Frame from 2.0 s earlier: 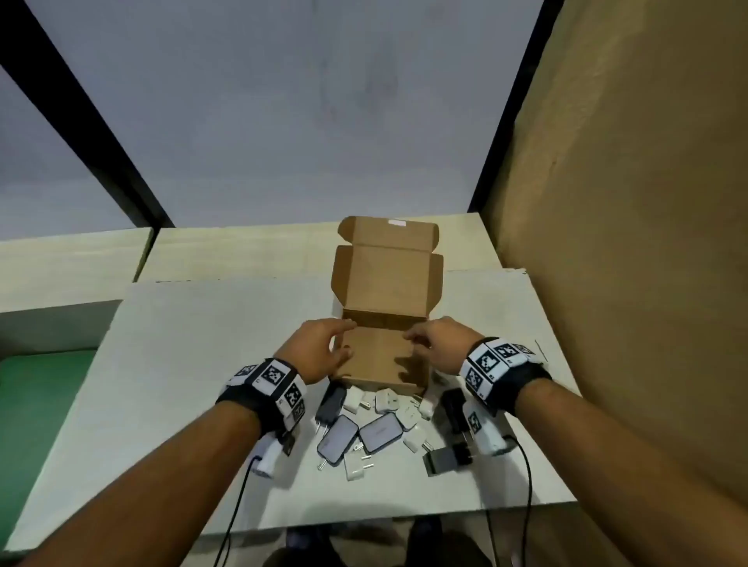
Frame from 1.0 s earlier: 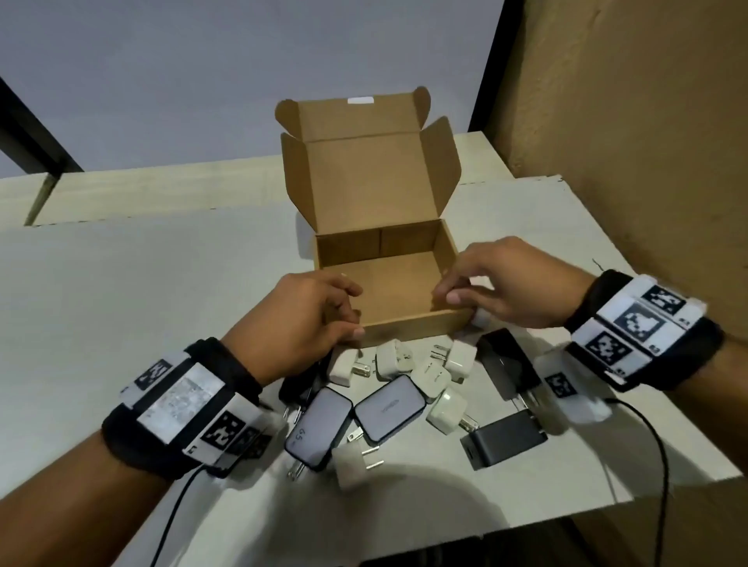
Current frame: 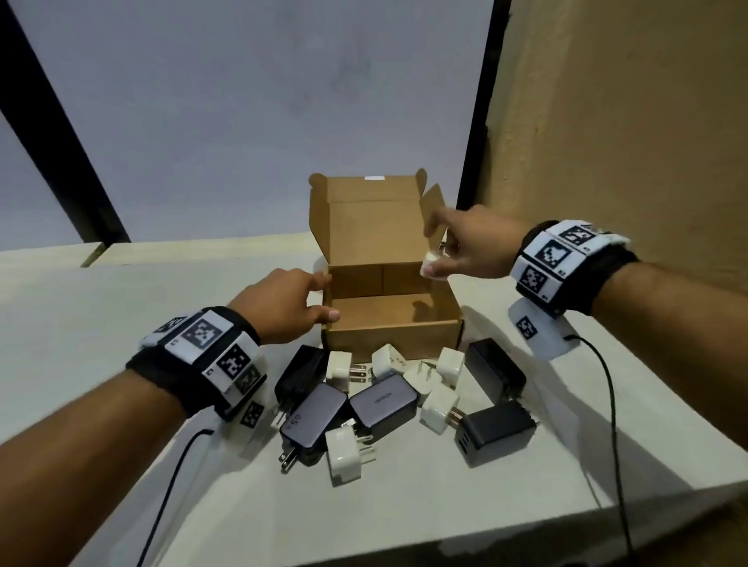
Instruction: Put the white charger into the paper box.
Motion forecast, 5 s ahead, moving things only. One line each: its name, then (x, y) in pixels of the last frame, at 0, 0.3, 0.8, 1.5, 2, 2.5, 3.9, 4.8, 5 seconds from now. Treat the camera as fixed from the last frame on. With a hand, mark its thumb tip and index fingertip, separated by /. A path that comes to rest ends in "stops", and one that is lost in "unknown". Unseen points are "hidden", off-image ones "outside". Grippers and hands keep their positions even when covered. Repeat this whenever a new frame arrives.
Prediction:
white charger: (432, 265) (375, 299) (362, 304) (344, 310) (350, 298) (334, 299) stops
white charger: (388, 361) (388, 361) (388, 361) (388, 361) (388, 361) (388, 361) (369, 299) (387, 312) (390, 314)
left hand: (339, 312)/(330, 273) (340, 319)/(329, 286) (347, 323)/(330, 287) (341, 325)/(327, 286) (339, 327)/(328, 280) (338, 327)/(326, 277) (348, 322)/(343, 271) (344, 329)/(330, 273) (345, 329)/(330, 273)
right hand: (422, 272)/(429, 239) (366, 303)/(378, 282) (371, 313)/(402, 295) (388, 312)/(361, 308) (379, 314)/(357, 305) (378, 295)/(339, 294) (376, 315)/(366, 284) (387, 315)/(393, 300) (387, 318)/(383, 308)

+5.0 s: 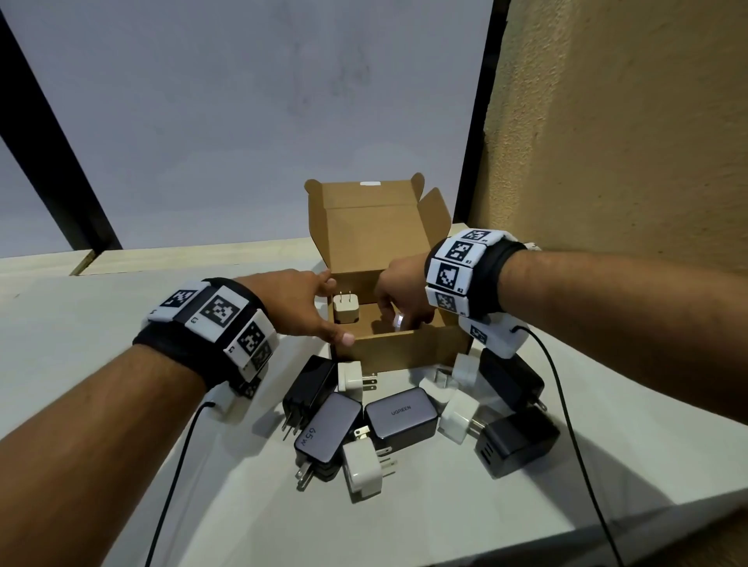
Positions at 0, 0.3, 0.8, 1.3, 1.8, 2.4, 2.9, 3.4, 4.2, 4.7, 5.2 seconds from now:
white charger: (400, 320) (392, 322) (372, 308) (369, 303) stops
white charger: (465, 371) (465, 371) (465, 371) (465, 371) (459, 368) (424, 288) (410, 316) (407, 311) (389, 299) stops
left hand: (357, 337)/(337, 279) (356, 337)/(337, 285) (355, 340)/(336, 280) (356, 336)/(337, 275) (358, 337)/(340, 286) (366, 338)/(334, 299) (359, 336)/(334, 296) (359, 335)/(333, 293) (356, 336)/(336, 294) (354, 335)/(334, 283) (355, 336)/(334, 285)
right hand: (397, 325)/(393, 315) (394, 321)/(399, 316) (389, 321)/(377, 306) (409, 302)/(394, 291) (459, 386)/(445, 361) (430, 306)/(402, 268) (424, 315)/(408, 311) (407, 317)/(411, 312) (387, 313)/(386, 298) (427, 391)/(421, 371) (445, 377)/(421, 367)

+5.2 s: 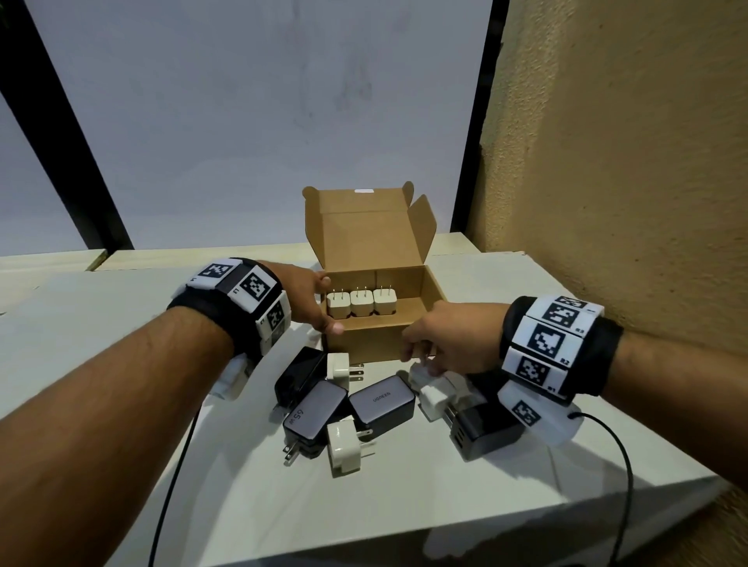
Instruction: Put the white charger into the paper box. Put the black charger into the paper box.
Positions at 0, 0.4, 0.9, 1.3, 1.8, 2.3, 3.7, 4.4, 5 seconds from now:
white charger: (422, 375) (423, 367) (414, 294) (413, 310) (411, 311) (407, 299) stops
black charger: (487, 383) (487, 383) (487, 383) (487, 383) (487, 383) (487, 383) (468, 365) (380, 284) (354, 318)
right hand: (426, 369)/(406, 360) (420, 374)/(409, 357) (414, 298)/(400, 278) (413, 314)/(407, 303) (418, 307)/(406, 311) (420, 298)/(410, 298) (482, 384)/(471, 356) (370, 266)/(384, 256) (330, 310)/(343, 292)

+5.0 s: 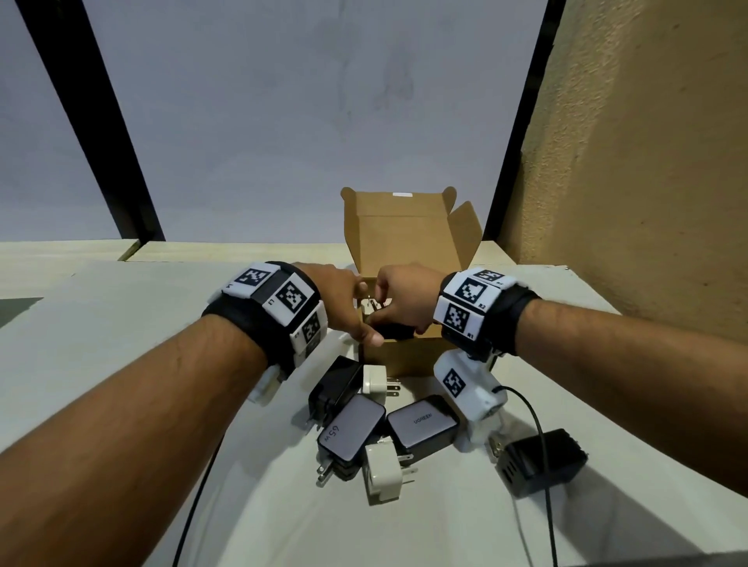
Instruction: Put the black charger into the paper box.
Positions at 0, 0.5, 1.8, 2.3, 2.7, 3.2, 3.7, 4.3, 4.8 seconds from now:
black charger: (392, 329) (394, 328) (375, 325) stops
black and grey Ugreen charger: (422, 427) (422, 427) (422, 427) (421, 427) (448, 296) (444, 317) (439, 326) (416, 326) (398, 327)
right hand: (366, 319)/(380, 299) (375, 331)/(381, 321) (419, 397)/(407, 375) (441, 443)/(417, 396) (445, 311)/(465, 288) (432, 291)/(444, 313) (437, 308)/(437, 314) (420, 324)/(411, 306) (411, 326)/(398, 315)

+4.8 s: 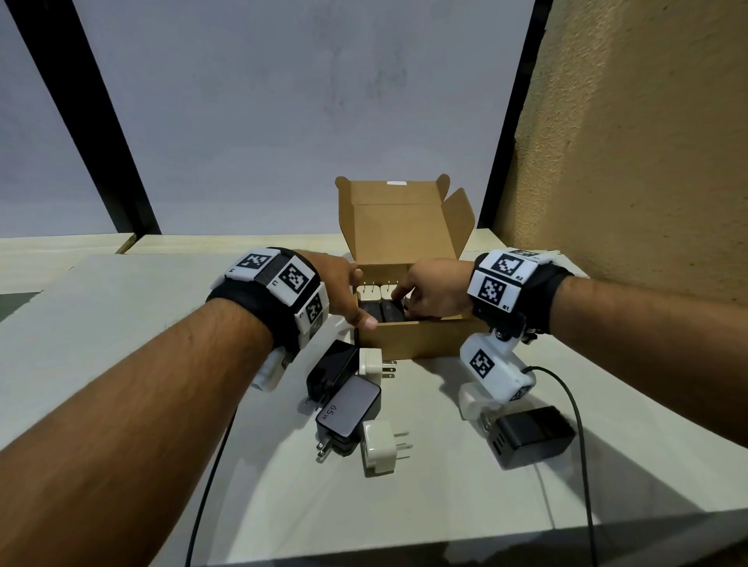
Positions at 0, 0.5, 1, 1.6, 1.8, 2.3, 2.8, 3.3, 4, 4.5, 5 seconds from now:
black charger with USB ports: (531, 436) (531, 436) (531, 436) (512, 414) (484, 329) (449, 271) (440, 297) (424, 309) (415, 310) stops
right hand: (406, 310)/(393, 300) (420, 315)/(405, 292) (488, 420)/(463, 385) (501, 411)/(458, 380) (478, 321)/(433, 287) (460, 273)/(453, 254) (450, 314)/(454, 294) (431, 317)/(441, 311) (413, 316)/(412, 300) (417, 315)/(394, 296) (404, 305)/(402, 308)

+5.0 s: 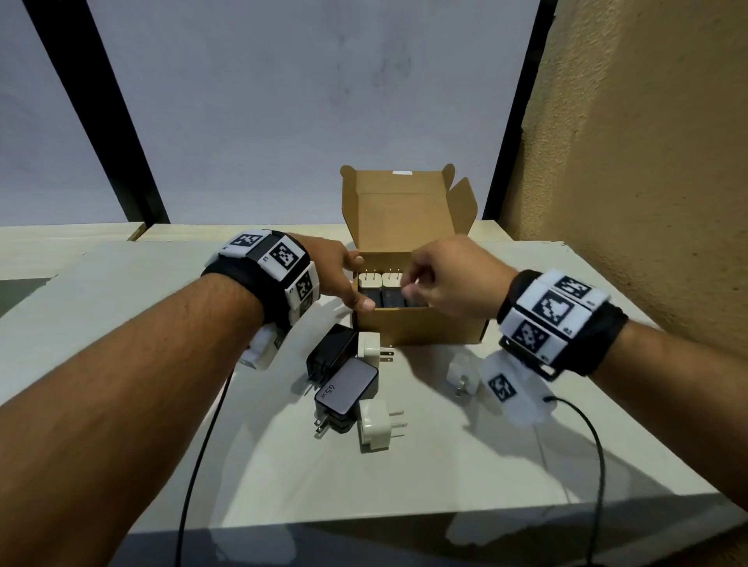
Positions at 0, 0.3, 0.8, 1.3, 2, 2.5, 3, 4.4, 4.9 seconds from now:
black and grey 65W charger: (346, 392) (343, 396) (390, 376) (406, 371) (438, 267) (438, 294) stops
left hand: (374, 304)/(361, 265) (378, 308)/(363, 261) (377, 307)/(361, 261) (377, 303)/(366, 267) (375, 308)/(358, 271) (375, 310)/(357, 272) (376, 309)/(356, 269) (369, 311)/(361, 263) (357, 302)/(360, 261)
right hand: (403, 290)/(401, 293) (372, 387)/(332, 383) (409, 380)/(400, 371) (417, 392)/(390, 336) (437, 293)/(429, 254) (434, 294)/(446, 282) (430, 301)/(441, 287) (438, 297)/(437, 287) (338, 375)/(301, 359)

